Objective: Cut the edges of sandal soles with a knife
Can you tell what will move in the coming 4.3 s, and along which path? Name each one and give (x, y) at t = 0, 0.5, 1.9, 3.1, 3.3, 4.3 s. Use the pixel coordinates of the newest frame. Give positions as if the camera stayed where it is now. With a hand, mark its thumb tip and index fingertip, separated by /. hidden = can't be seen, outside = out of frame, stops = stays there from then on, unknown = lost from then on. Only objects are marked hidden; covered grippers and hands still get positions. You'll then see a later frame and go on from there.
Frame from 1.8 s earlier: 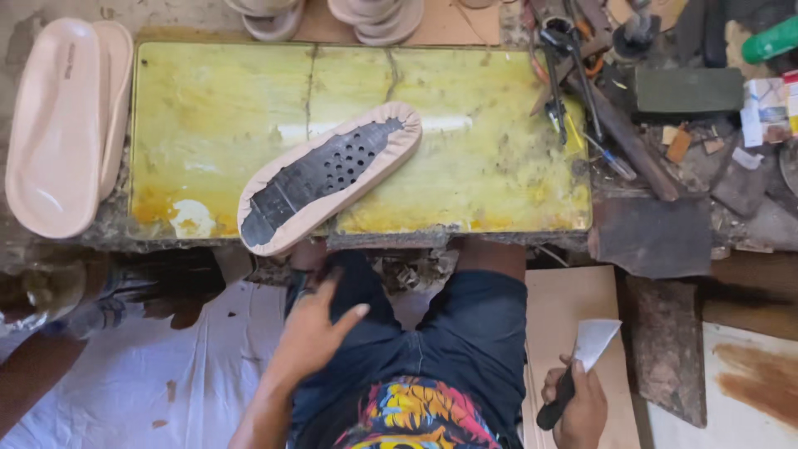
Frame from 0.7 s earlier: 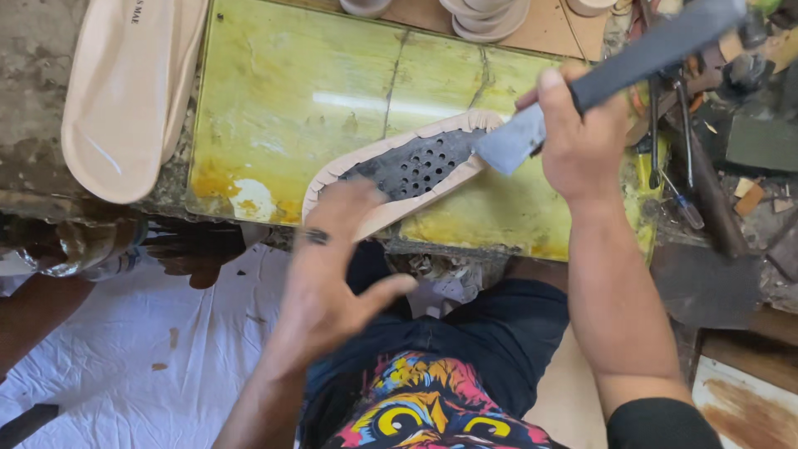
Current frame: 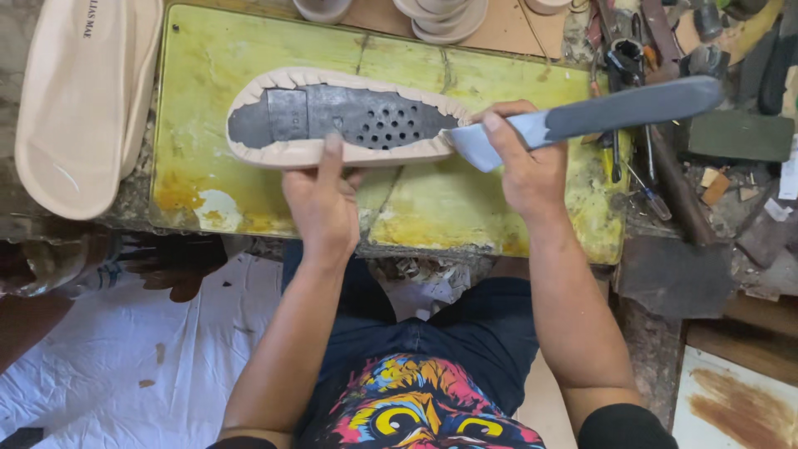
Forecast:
black-handled knife: (580, 118) (696, 268) (539, 141) (583, 196) (582, 217) (575, 145)
beige sandal sole with black underside: (347, 118) (385, 133) (411, 138) (411, 140) (408, 145) (359, 138)
left hand: (336, 141)/(330, 141) (372, 116)/(349, 93) (405, 114)/(372, 77) (400, 120)/(362, 83) (397, 120)/(359, 86) (369, 149)/(301, 117)
right hand: (490, 121)/(483, 116) (660, 240)/(653, 239) (476, 142)/(472, 143) (484, 187)/(484, 191) (484, 205)/(486, 207) (485, 176)/(482, 180)

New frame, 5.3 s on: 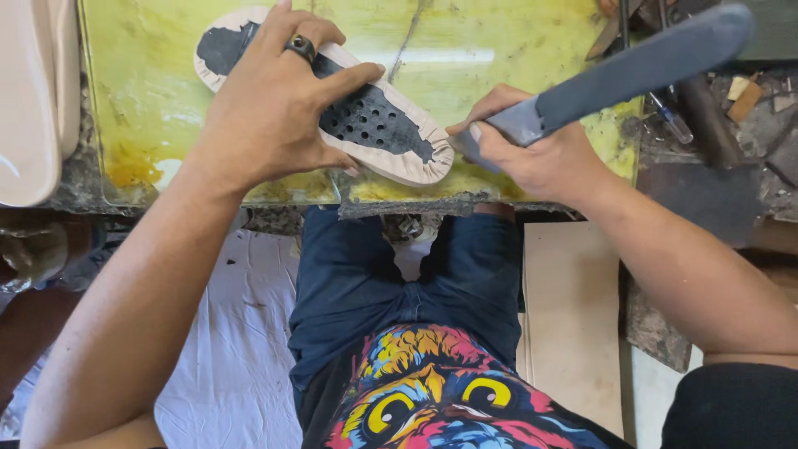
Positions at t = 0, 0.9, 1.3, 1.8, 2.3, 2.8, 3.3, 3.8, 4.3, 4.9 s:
black-handled knife: (592, 87) (589, 153) (579, 193) (539, 15) (566, 39) (594, 76) (583, 132) (544, 49) (587, 121) (578, 193)
beige sandal sole with black underside: (324, 97) (327, 185) (329, 188) (331, 155) (362, 203) (372, 218) (390, 230) (416, 205) (417, 203) (421, 209)
left hand: (353, 175)/(377, 70) (376, 222)/(345, 135) (380, 228)/(342, 135) (391, 188)/(334, 102) (401, 184)/(361, 130) (407, 184)/(379, 122) (405, 198)/(370, 145) (391, 173)/(370, 133) (393, 176)/(371, 138) (388, 190)/(362, 149)
right hand: (474, 128)/(474, 132) (484, 159)/(477, 160) (483, 180)/(477, 180) (474, 70)/(474, 87) (482, 84)/(481, 90) (481, 110)/(474, 110) (480, 139)/(473, 135) (463, 82)/(465, 94) (472, 133)/(468, 138) (468, 192)/(461, 182)

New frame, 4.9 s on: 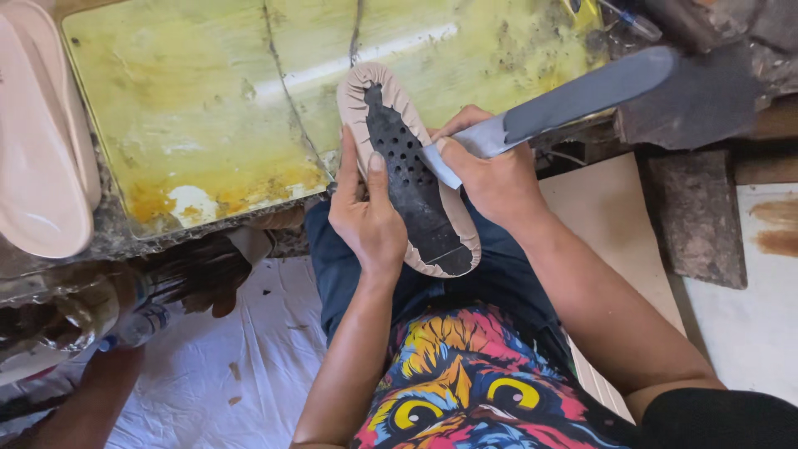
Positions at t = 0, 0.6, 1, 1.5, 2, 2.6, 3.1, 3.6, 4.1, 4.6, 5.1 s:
black-handled knife: (549, 112) (517, 139) (488, 119) (472, 113) (470, 194) (783, 58) (590, 76) outside outside outside outside
beige sandal sole with black underside: (409, 172) (424, 198) (419, 196) (417, 196) (419, 200) (330, 137) (293, 134) (293, 134) (283, 130) (271, 135) (194, 83)
left hand: (373, 162)/(340, 130) (397, 217)/(370, 200) (394, 214)/(373, 200) (389, 212)/(370, 201) (392, 211)/(375, 201) (291, 116)/(275, 85) (582, 189)/(595, 176) (515, 215)/(515, 159) (325, 155)/(271, 101) (229, 149)/(253, 113) (151, 82)/(134, 56)
right hand: (447, 143)/(438, 136) (438, 142)/(432, 139) (409, 137)/(403, 134) (407, 151)/(402, 155) (419, 172)/(411, 165) (632, 77)/(619, 68) (529, 42)/(546, 1) (714, 23)/(701, 43) outside (551, 238)/(546, 252) (530, 203)/(533, 221)

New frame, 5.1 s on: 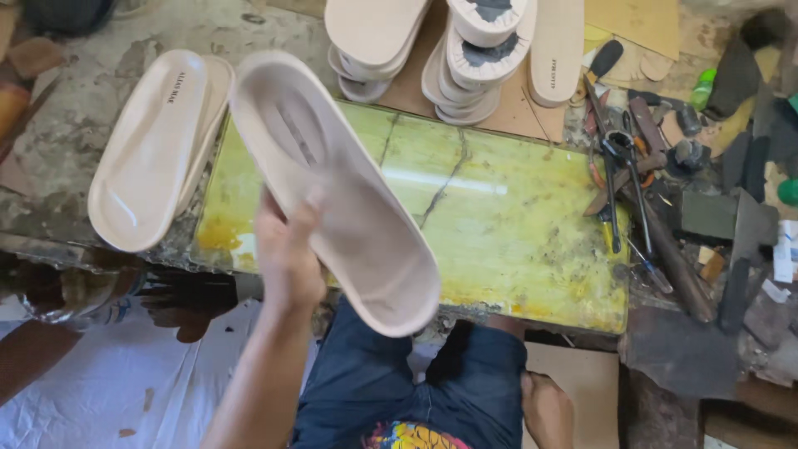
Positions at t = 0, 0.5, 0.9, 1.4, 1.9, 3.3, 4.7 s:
black-handled knife: (743, 259) (743, 259) (743, 259) (743, 259) (743, 259) (743, 259) outside
beige sandal sole with black underside: (334, 193) (394, 339) (310, 111) hidden hidden (403, 50) hidden
beige sandal sole with black underside: (148, 150) (148, 150) (148, 150) (148, 150) (141, 169) (397, 222) (451, 356)
beige sandal sole: (209, 122) (209, 122) (209, 122) (209, 122) (190, 170) (245, 208) (245, 208)
left hand: (317, 193)/(303, 157) (291, 344)/(307, 296) (246, 210)/(231, 165) (338, 131)/(287, 67) (168, 177)/(134, 170) (402, 222)/(395, 192) (432, 356)/(447, 340)
right hand: (525, 372)/(522, 389) (512, 341)/(478, 317) (541, 350)/(523, 340) (527, 393)/(506, 406) (522, 363)/(514, 374) (788, 308)/outside (784, 335)/outside

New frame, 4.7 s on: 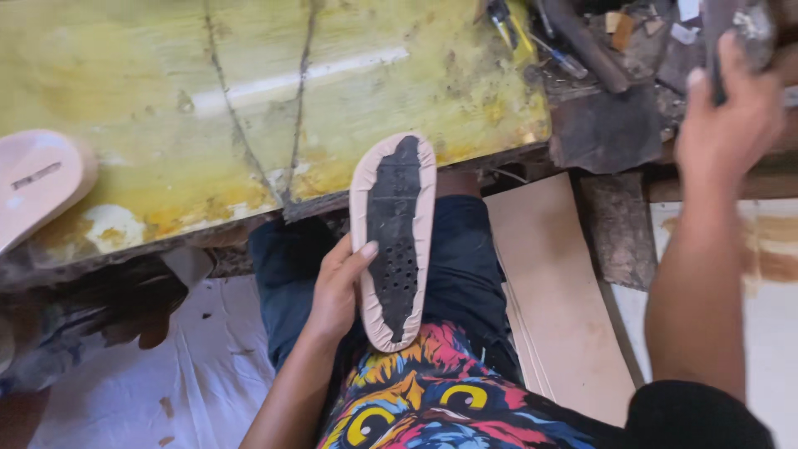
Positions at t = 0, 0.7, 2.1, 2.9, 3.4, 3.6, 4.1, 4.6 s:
black-handled knife: (719, 44) (649, 190) (523, 93) (758, 155) (699, 152) (692, 161) (478, 16) (428, 3)
beige sandal sole with black underside: (394, 241) (396, 232) (326, 122) (326, 122) (332, 153) (348, 194) (348, 194) (343, 189)
left hand: (373, 249)/(385, 227) (387, 249)/(387, 215) (384, 166)/(361, 118) (500, 282)/(523, 286) (331, 254)/(332, 245) (348, 298)/(349, 273) (332, 232)/(342, 242) (330, 234)/(343, 242)
right hand: (698, 78)/(729, 39) (664, 208)/(651, 200) (500, 144)/(509, 121) (736, 128)/(689, 142) (683, 135)/(677, 140) (663, 148)/(659, 150) (410, 52)/(410, 57) (378, 47)/(382, 55)

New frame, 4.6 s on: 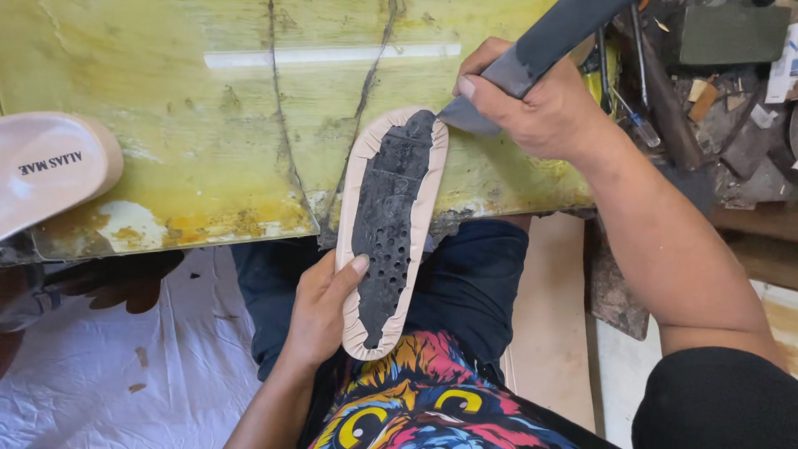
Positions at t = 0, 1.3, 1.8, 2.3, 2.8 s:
black-handled knife: (536, 52) (493, 50) (514, 49) (589, 149) (684, 280)
beige sandal sole with black underside: (390, 229) (419, 177) (424, 165) (425, 168) (433, 180)
left hand: (360, 262)/(370, 269) (437, 238)/(448, 237) (383, 113)/(380, 51) (386, 111)/(382, 49) (421, 242)/(493, 123)
right hand: (464, 83)/(463, 90) (464, 46)/(469, 49) (467, 64)/(471, 61) (477, 147)/(479, 159) (625, 241)/(613, 238)

